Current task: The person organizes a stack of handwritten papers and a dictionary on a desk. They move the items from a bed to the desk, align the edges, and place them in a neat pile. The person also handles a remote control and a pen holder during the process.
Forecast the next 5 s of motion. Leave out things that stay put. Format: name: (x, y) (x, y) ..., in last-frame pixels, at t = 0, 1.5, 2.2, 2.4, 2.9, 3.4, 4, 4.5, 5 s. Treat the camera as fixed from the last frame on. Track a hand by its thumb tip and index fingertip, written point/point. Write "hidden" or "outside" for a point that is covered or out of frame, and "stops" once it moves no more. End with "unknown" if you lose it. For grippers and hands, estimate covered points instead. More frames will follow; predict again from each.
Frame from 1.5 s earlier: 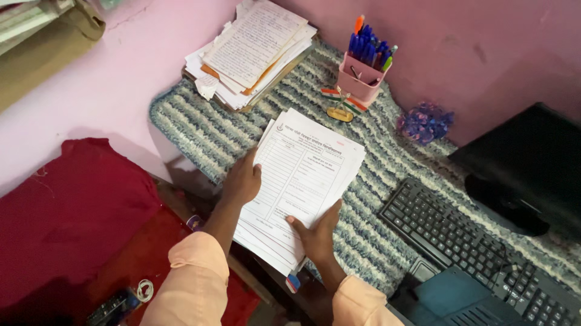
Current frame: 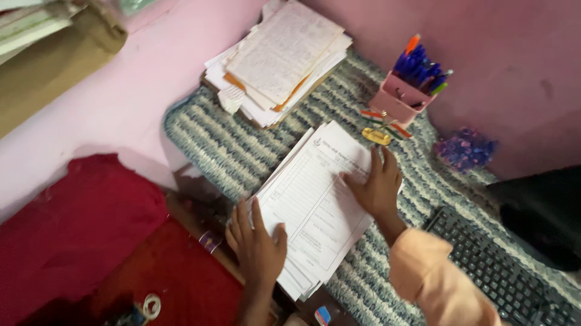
stack of white printed forms: (311, 208) (305, 226) (303, 219) (303, 217) (305, 213) (304, 217) (304, 226) (311, 231) (316, 223)
left hand: (282, 225)/(253, 199) (296, 268)/(243, 259) (290, 258)/(239, 248) (295, 248)/(245, 240) (284, 253)/(248, 243) (284, 263)/(248, 250) (285, 273)/(245, 260) (293, 267)/(247, 258) (283, 212)/(260, 193)
right hand: (344, 177)/(376, 148) (330, 192)/(362, 164) (332, 185)/(356, 161) (332, 181)/(352, 160) (335, 182)/(347, 161) (334, 180)/(346, 160) (333, 186)/(343, 165) (333, 185)/(346, 166) (358, 213)/(402, 198)

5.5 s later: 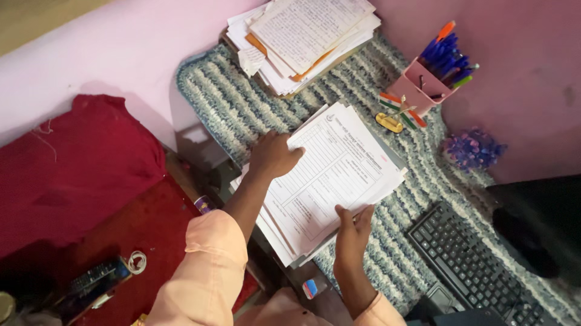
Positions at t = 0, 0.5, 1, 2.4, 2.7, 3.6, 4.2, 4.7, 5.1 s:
stack of white printed forms: (320, 183) (316, 169) (310, 169) (311, 168) (312, 168) (314, 167) (319, 158) (308, 157) (311, 159)
left hand: (303, 150)/(289, 138) (310, 131)/(305, 119) (309, 122)/(296, 103) (318, 121)/(299, 92) (324, 111)/(302, 88) (329, 107)/(318, 80) (260, 160)/(250, 139) (246, 160)/(226, 142) (256, 176)/(238, 188)
right hand: (340, 209)/(364, 198) (347, 179)/(374, 174) (354, 173)/(370, 168) (363, 159)/(374, 155) (373, 149)/(379, 148) (366, 144)/(393, 137) (323, 207)/(343, 194) (319, 204)/(332, 191) (308, 205)/(330, 193)

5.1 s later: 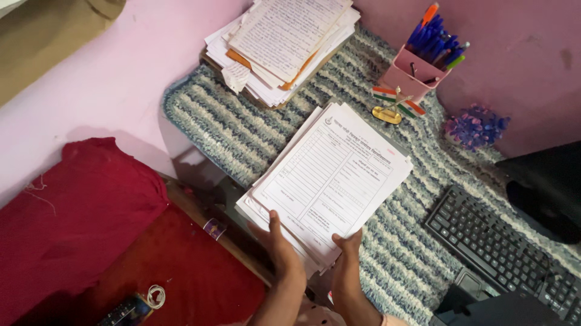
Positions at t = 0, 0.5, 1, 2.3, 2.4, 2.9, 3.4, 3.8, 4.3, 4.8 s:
stack of white printed forms: (327, 186) (322, 186) (317, 188) (317, 207) (318, 206) (313, 205) (288, 158) (283, 64) (279, 22) (261, 3)
left hand: (272, 214)/(252, 226) (271, 231)/(261, 237) (282, 221)/(266, 244) (289, 249)/(284, 238) (290, 250)/(285, 239) (278, 248)/(269, 231) (249, 210)/(236, 194) (244, 106)/(228, 99) (247, 55)/(235, 47) (242, 48)/(228, 43)
right hand: (335, 239)/(351, 217) (352, 182)/(385, 157) (337, 156)/(364, 126) (349, 170)/(359, 144) (349, 170)/(360, 142) (346, 169)/(355, 141) (323, 122)/(333, 90) (319, 40)/(328, 9) (308, 3)/outside outside

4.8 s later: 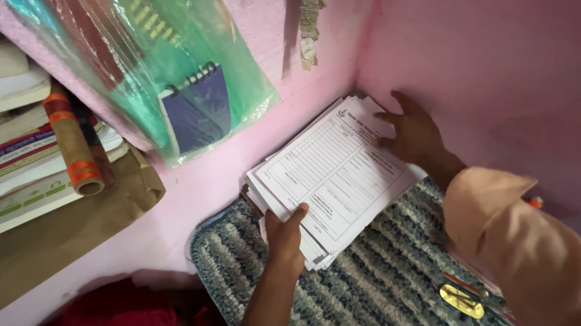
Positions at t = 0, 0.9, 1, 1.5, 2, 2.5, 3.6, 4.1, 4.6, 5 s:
stack of white printed forms: (336, 177) (340, 172) (337, 170) (340, 165) (337, 164) (341, 174) stops
left hand: (308, 208)/(291, 191) (318, 210)/(265, 199) (313, 206)/(262, 201) (288, 213)/(259, 207) (297, 216)/(263, 211) (324, 256)/(280, 227) outside outside outside outside
right hand: (377, 143)/(378, 116) (368, 178)/(413, 176) (366, 174)/(410, 174) (381, 183)/(410, 179) (369, 186)/(398, 182) (343, 227)/(366, 204) outside outside outside outside

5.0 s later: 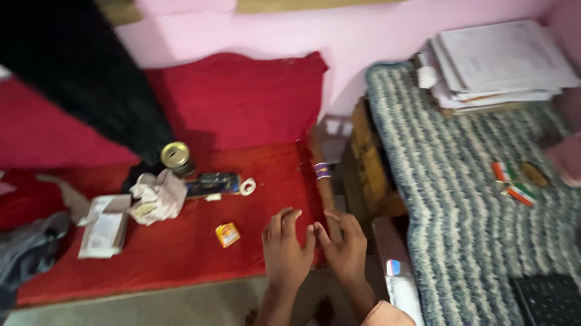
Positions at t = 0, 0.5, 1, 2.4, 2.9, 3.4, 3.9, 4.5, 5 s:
small dictionary stacked with a white book: (105, 226) (105, 226) (105, 226) (105, 226) (105, 226) (105, 226) (105, 226) (116, 215) (113, 213)
left hand: (310, 227)/(297, 211) (209, 250)/(194, 237) (132, 272)/(113, 261) (25, 248)/(1, 239) (39, 239)/(21, 221) (63, 238)/(58, 213) (83, 239)/(80, 216) (97, 227)/(92, 211) (92, 221)/(87, 206)
right hand: (318, 224)/(330, 212) (220, 245)/(229, 230) (150, 263)/(156, 246) (58, 237)/(61, 219) (60, 236)/(76, 211) (83, 239)/(99, 212) (102, 241)/(123, 213) (108, 228)/(130, 213) (103, 222)/(124, 204)

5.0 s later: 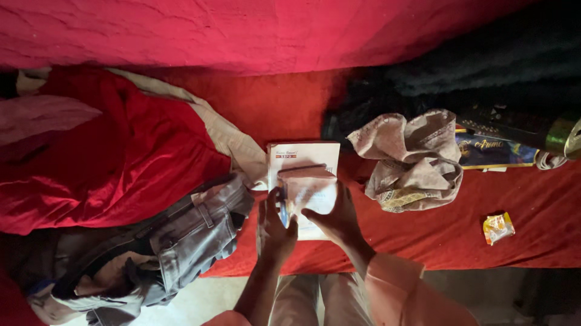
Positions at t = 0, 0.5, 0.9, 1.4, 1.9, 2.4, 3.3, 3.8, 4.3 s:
small dictionary stacked with a white book: (305, 190) (303, 190) (305, 203) (311, 249) (356, 290) outside outside outside outside
left hand: (293, 216)/(275, 186) (299, 210)/(271, 186) (299, 224)/(266, 207) (303, 270)/(277, 252) (362, 314)/(329, 283) outside outside outside outside
right hand: (306, 214)/(331, 180) (300, 210)/(327, 182) (308, 218)/(319, 200) (314, 263)/(318, 252) outside/(379, 302) outside outside outside outside

